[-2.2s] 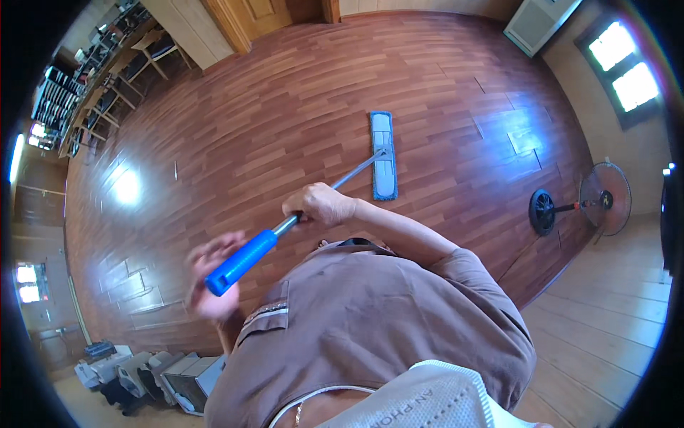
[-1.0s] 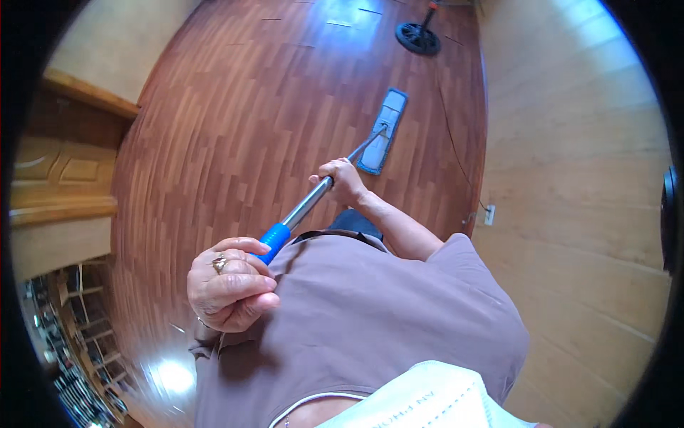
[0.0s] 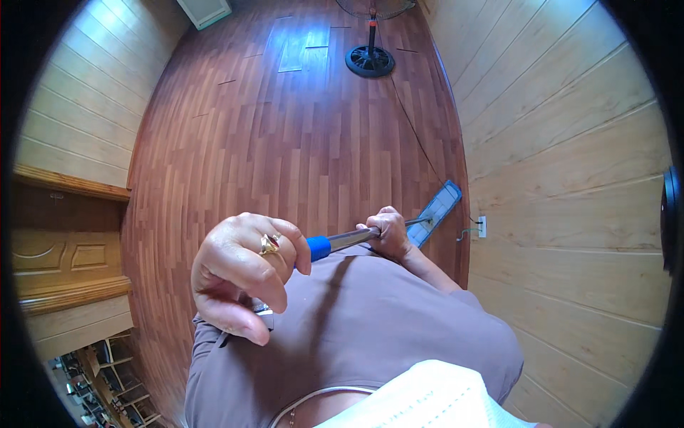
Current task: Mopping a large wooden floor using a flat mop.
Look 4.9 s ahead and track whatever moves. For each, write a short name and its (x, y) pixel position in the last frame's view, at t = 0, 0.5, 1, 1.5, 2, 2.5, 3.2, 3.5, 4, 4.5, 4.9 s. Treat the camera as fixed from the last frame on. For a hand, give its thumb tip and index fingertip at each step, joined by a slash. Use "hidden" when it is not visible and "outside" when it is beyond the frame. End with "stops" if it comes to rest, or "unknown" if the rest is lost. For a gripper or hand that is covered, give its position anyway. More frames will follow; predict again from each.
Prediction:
flat mop with blue pad and blue-grip metal pole: (409, 223) (375, 133) (318, 83) (276, 42) (246, 52) (222, 63) (220, 120) (221, 124) (191, 187) (208, 275) (222, 253)
left hand: (262, 350)/(271, 314) (360, 189)/(327, 178) (302, 105)/(270, 107) (304, 19)/(274, 29) (264, 21)/(260, 33) (242, 37)/(241, 46) (275, 92)/(271, 99) (274, 102)/(274, 105) (236, 167)/(233, 174) (236, 245)/(238, 257) (255, 227)/(258, 240)
right hand: (359, 229)/(374, 235) (366, 147)/(377, 148) (317, 111)/(328, 111) (280, 83)/(287, 77) (248, 84)/(243, 70) (239, 87)/(237, 86) outside outside/(298, 9) (228, 125)/(225, 121) (231, 193)/(228, 192) (253, 149)/(253, 147)

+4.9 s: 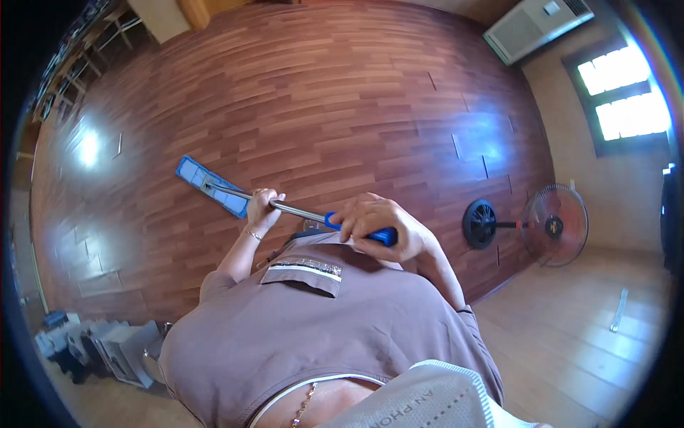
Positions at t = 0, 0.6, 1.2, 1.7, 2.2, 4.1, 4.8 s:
flat mop with blue pad and blue-grip metal pole: (244, 196) (433, 227) (483, 292) (426, 290) (281, 205) (262, 283) (301, 280)
left hand: (284, 197)/(272, 205) (428, 251)/(417, 245) (461, 320)/(464, 317) (432, 319)/(433, 316) (337, 230)/(334, 222) (327, 268)/(309, 267) (206, 383)/(194, 348)
right hand: (358, 244)/(360, 244) (471, 359)/(478, 356) (484, 421)/(497, 415) outside/(496, 426) (408, 358)/(408, 337) outside (266, 326)/(266, 320)

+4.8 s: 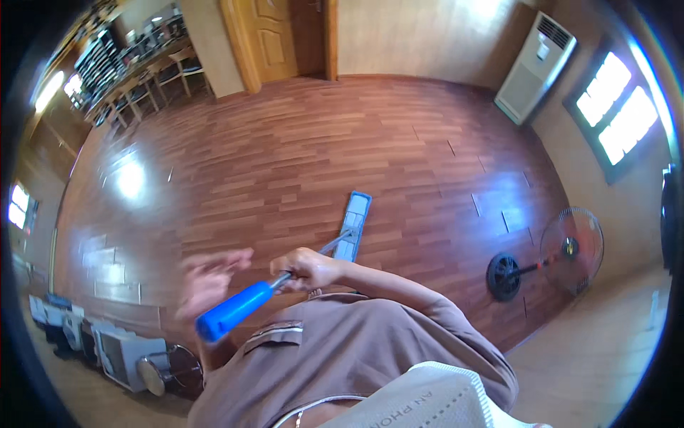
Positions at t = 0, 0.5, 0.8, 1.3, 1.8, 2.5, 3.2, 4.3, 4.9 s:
flat mop with blue pad and blue-grip metal pole: (324, 250) (347, 257) (362, 270) (246, 204) (162, 126) hidden hidden (289, 148) (254, 193)
left hand: (221, 298)/(226, 261) (181, 383)/(200, 358) (145, 364)/(182, 330) unknown
right hand: (287, 289)/(289, 283) (302, 281)/(303, 278) (317, 282)/(319, 278) (267, 236)/(270, 237) (249, 221)/(253, 223) outside/(297, 2) outside (285, 198)/(289, 199) (316, 242)/(322, 251)

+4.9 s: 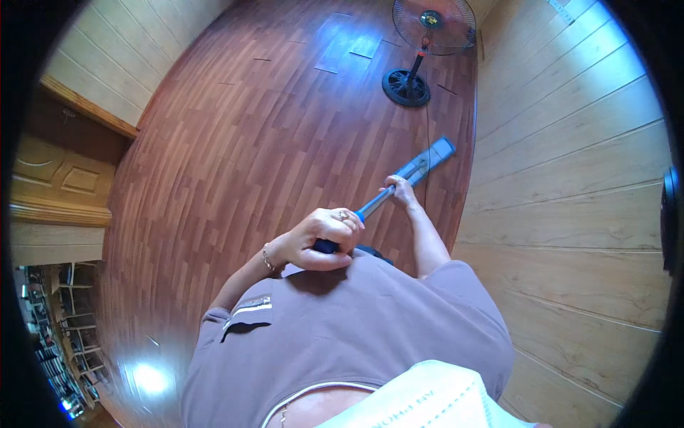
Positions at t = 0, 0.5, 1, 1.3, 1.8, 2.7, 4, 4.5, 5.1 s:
flat mop with blue pad and blue-grip metal pole: (390, 190) (398, 195) (357, 178) (326, 215) (299, 227) (251, 337) (271, 407) (258, 279) (376, 181)
left hand: (347, 262)/(336, 255) (364, 262)/(351, 261) (419, 274)/(397, 280) (498, 313)/(444, 318) (389, 192)/(380, 185) (287, 271)/(286, 277) (288, 354)/(289, 364) (315, 255)/(308, 254) (414, 220)/(416, 218)
right hand: (380, 189)/(388, 188) (384, 189)/(393, 191) (340, 182)/(343, 175) (315, 212)/(316, 205) (469, 187)/(440, 168) (413, 334)/(368, 321) (315, 427)/(317, 414) (456, 406)/(457, 371) (485, 391)/(496, 377)

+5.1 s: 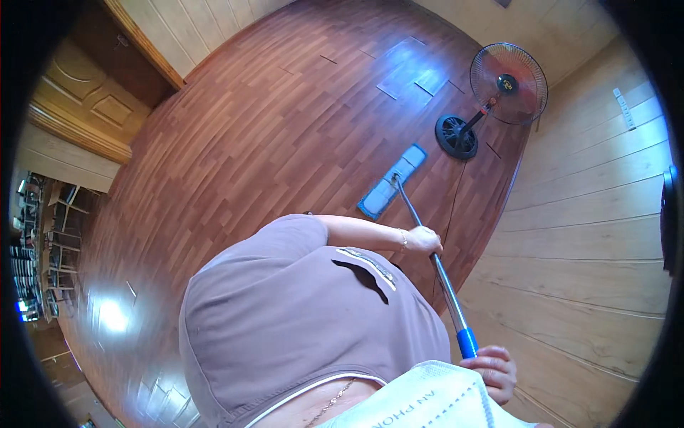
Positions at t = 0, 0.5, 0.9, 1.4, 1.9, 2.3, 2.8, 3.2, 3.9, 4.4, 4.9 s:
flat mop with blue pad and blue-grip metal pole: (415, 216) (398, 158) (341, 130) (249, 214) (234, 286) (242, 240) (337, 151) (371, 133) (277, 97) (190, 171) (189, 265)
left hand: (428, 256)/(430, 255) (414, 194)/(420, 192) (380, 164)/(380, 160) (304, 197)/(298, 203) (262, 268)/(259, 272) (281, 235)/(278, 234) (370, 182)/(373, 177) (401, 173)/(405, 171) (312, 118)/(316, 117) (234, 173)/(228, 175) (225, 254)/(220, 258)
right hand: (455, 392)/(466, 383) (429, 258)/(432, 258) (409, 212)/(416, 209) (407, 193)/(385, 186) (301, 246)/(298, 248) (346, 211)/(337, 211) (426, 236)/(432, 224) (427, 212)/(425, 216) (304, 137)/(301, 129) (234, 171)/(232, 171) (234, 233)/(234, 233)

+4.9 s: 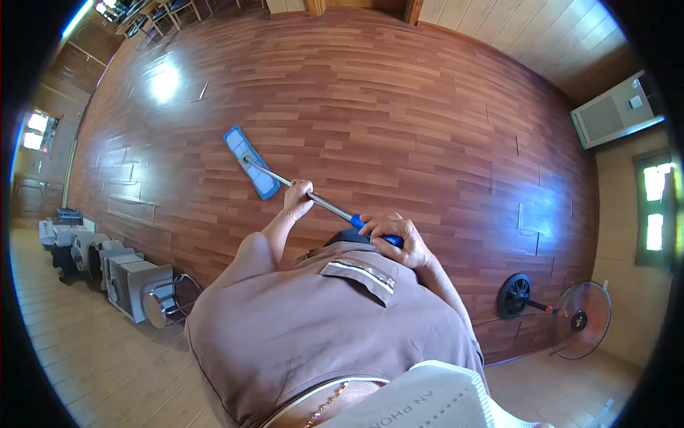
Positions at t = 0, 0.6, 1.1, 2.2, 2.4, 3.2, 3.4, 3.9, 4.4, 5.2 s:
flat mop with blue pad and blue-grip metal pole: (285, 182) (352, 223) (424, 295) (223, 146) (183, 145) (145, 241) (151, 254) (162, 260) (181, 269) (101, 333)
left hand: (313, 193)/(306, 194) (377, 244)/(373, 241) (413, 314)/(417, 314) (289, 174)/(276, 171) (243, 159)/(233, 161) (189, 230)/(185, 240) (196, 240)/(194, 249) (222, 244)/(215, 252) (235, 257)/(238, 261) (96, 356)/(102, 333)
right hand: (375, 243)/(374, 242) (409, 371)/(413, 363) (359, 427)/(374, 421) (189, 221)/(195, 225) (163, 198)/(165, 195) (152, 246)/(152, 239) (159, 258)/(156, 252) (160, 353)/(162, 339) (173, 393)/(157, 372) outside/(123, 413)

